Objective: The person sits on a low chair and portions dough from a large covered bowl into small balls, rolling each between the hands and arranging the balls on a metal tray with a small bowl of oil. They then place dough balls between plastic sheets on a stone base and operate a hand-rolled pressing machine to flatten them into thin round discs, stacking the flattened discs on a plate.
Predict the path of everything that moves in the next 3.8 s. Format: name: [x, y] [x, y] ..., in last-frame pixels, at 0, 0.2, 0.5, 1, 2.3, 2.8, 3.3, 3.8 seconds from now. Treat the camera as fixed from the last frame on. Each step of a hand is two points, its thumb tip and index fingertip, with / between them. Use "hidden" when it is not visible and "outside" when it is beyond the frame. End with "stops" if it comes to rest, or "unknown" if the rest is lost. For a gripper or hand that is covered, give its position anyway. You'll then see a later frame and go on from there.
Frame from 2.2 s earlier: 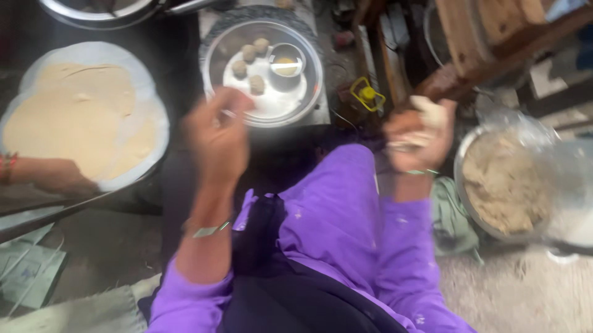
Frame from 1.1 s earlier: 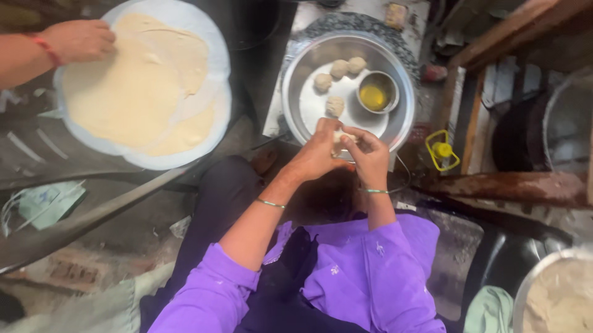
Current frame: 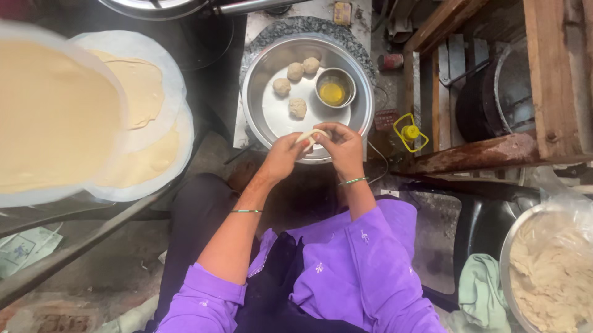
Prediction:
dough ball: [310, 138] [310, 137] [310, 143] [300, 150] [292, 144] [262, 133] [264, 132] [267, 139]
small dough scrap: hidden hidden hidden hidden [314, 147] [306, 148] [329, 141] [328, 144]
left hand: [308, 139]/[312, 145] [308, 140]/[315, 142] [313, 152]/[302, 148] [291, 129]/[303, 141] [306, 142]/[302, 138] [269, 121]/[271, 123] [282, 124]/[279, 123] [274, 129]/[270, 121]
right hand: [316, 136]/[317, 127] [316, 134]/[317, 124] [316, 143]/[310, 132] [303, 155]/[298, 138] [303, 146]/[306, 139] [314, 147]/[310, 141] [327, 132]/[336, 139] [329, 133]/[333, 136]

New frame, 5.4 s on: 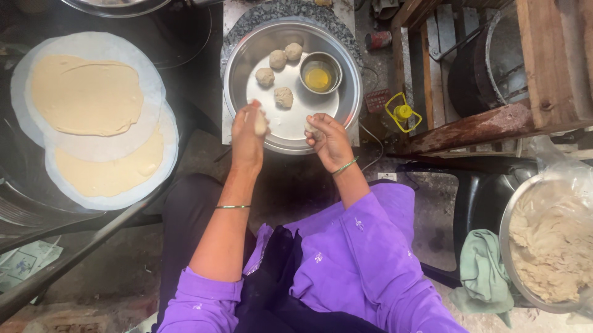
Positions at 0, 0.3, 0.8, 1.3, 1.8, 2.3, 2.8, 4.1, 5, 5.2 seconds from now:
dough ball: [259, 121] [256, 101] stops
dough ball: hidden hidden hidden hidden [534, 247] [541, 189] [281, 121] [283, 117] [281, 116] [265, 121]
left hand: [251, 107]/[256, 110] [216, 106]/[232, 99] [230, 113]/[239, 111] [251, 123]/[253, 121] [240, 124]/[244, 121] [268, 123]/[270, 119] [266, 108]/[282, 112] [282, 123]/[287, 97] [286, 106]/[291, 105] [255, 97]/[269, 100]
right hand: [312, 118]/[314, 120] [318, 116]/[320, 119] [482, 180]/[483, 167] [510, 226]/[517, 216] [554, 246]/[551, 244] [583, 214]/[571, 189] [310, 94]/[310, 94] [287, 126]/[290, 100] [287, 120]/[292, 113] [274, 137]/[273, 121]

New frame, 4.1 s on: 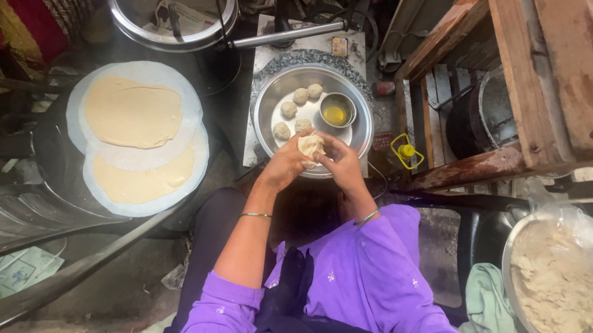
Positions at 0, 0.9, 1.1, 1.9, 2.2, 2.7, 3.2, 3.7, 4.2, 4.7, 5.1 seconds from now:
dough ball: [310, 147] [307, 147] [293, 149] [305, 151] [305, 159] [294, 149] [309, 160] [305, 154] [276, 144] [273, 147] [270, 155]
left hand: [309, 152]/[315, 130] [314, 138]/[317, 138] [286, 128]/[298, 132] [317, 153]/[308, 146] [316, 163]/[309, 159] [307, 136]/[311, 145] [302, 140]/[309, 150] [316, 154]/[314, 147] [281, 133]/[281, 127] [285, 144]/[283, 138] [270, 135]/[273, 142]
right hand: [313, 155]/[317, 133] [313, 150]/[318, 145] [302, 164]/[303, 150] [316, 159]/[318, 145] [308, 163]/[316, 143] [317, 156]/[317, 138] [306, 160]/[307, 150] [321, 146]/[317, 145] [346, 136]/[342, 132] [339, 140]/[337, 137] [433, 187]/[435, 183]

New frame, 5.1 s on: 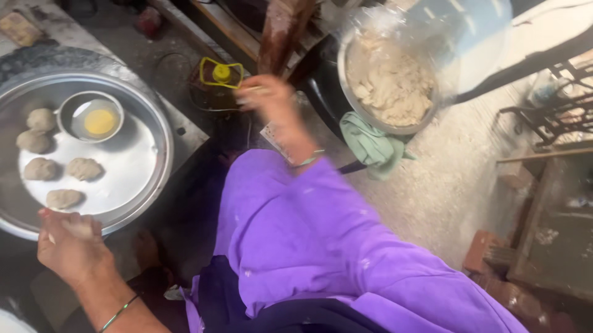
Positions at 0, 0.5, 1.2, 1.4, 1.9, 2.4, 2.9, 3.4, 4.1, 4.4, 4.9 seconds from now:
dough ball: [78, 228] [94, 186] stops
dough ball: hidden hidden [309, 73] [175, 143] [104, 196] [100, 188] [95, 191] [94, 194] [105, 202] [97, 202] [104, 198]
left hand: [42, 216]/[63, 212] [61, 216]/[66, 204] [73, 208]/[75, 202] [84, 203]/[84, 200] [71, 193]/[96, 186] [98, 193]/[84, 175] [80, 191]/[88, 180] [90, 196]/[88, 186] [70, 191]/[85, 185] [65, 202]/[93, 187] [80, 196]/[103, 191]
right hand: [249, 97]/[248, 90] [360, 94]/[350, 79] [331, 64]/[316, 61] [166, 98]/[172, 128] [103, 166]/[93, 169] [113, 189]/[90, 175] [100, 205]/[80, 179] [101, 207]/[83, 195] [110, 213]/[87, 207] [105, 210]/[76, 206] [109, 200]/[94, 183]

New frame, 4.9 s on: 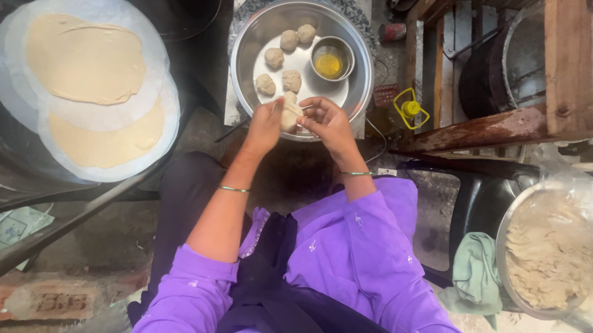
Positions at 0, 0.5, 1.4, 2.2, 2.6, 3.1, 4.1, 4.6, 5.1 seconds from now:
dough ball: [290, 116] [283, 111] [290, 114] [273, 119] [292, 104] [315, 95] stops
dough ball: hidden hidden hidden hidden hidden [515, 250] [302, 129] [297, 130] [292, 131]
left hand: [287, 102]/[295, 111] [294, 105]/[291, 125] [293, 105]/[295, 109] [287, 103]/[287, 120] [276, 92]/[266, 88] [276, 103]/[279, 103] [291, 102]/[305, 104] [268, 101]/[304, 97] [303, 109]/[317, 118]
right hand: [299, 121]/[302, 103] [305, 109]/[309, 100] [298, 118]/[301, 111] [435, 170]/[435, 163] [504, 260]/[528, 246] [517, 254]/[520, 254] [315, 98]/[318, 87] [289, 114]/[307, 82] [354, 99]/[349, 78]

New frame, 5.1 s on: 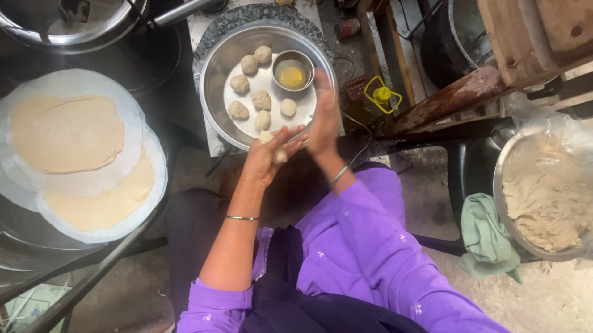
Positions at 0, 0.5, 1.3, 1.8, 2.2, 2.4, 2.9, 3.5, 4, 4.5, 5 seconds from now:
dough ball: [274, 148] [266, 134] [287, 142] [237, 129] [254, 136] [251, 138] [258, 141] [256, 143] [275, 129] [283, 114] [259, 124]
left hand: [278, 125]/[294, 129] [276, 124]/[283, 147] [289, 127]/[295, 136] [241, 118]/[250, 118] [253, 121]/[259, 115] [239, 116]/[255, 120] [250, 115]/[256, 115] [215, 123]/[258, 107] [221, 116]/[273, 108] [195, 120]/[234, 113] [193, 124]/[224, 120]
right hand: [322, 103]/[313, 85] [276, 135]/[268, 119] [296, 134]/[293, 128] [469, 165]/[482, 158] [499, 161]/[507, 171] [363, 111]/[368, 106] [285, 80]/[289, 71] [262, 154]/[257, 143] [263, 128]/[262, 116] [292, 99]/[283, 98] [398, 142]/[409, 129]

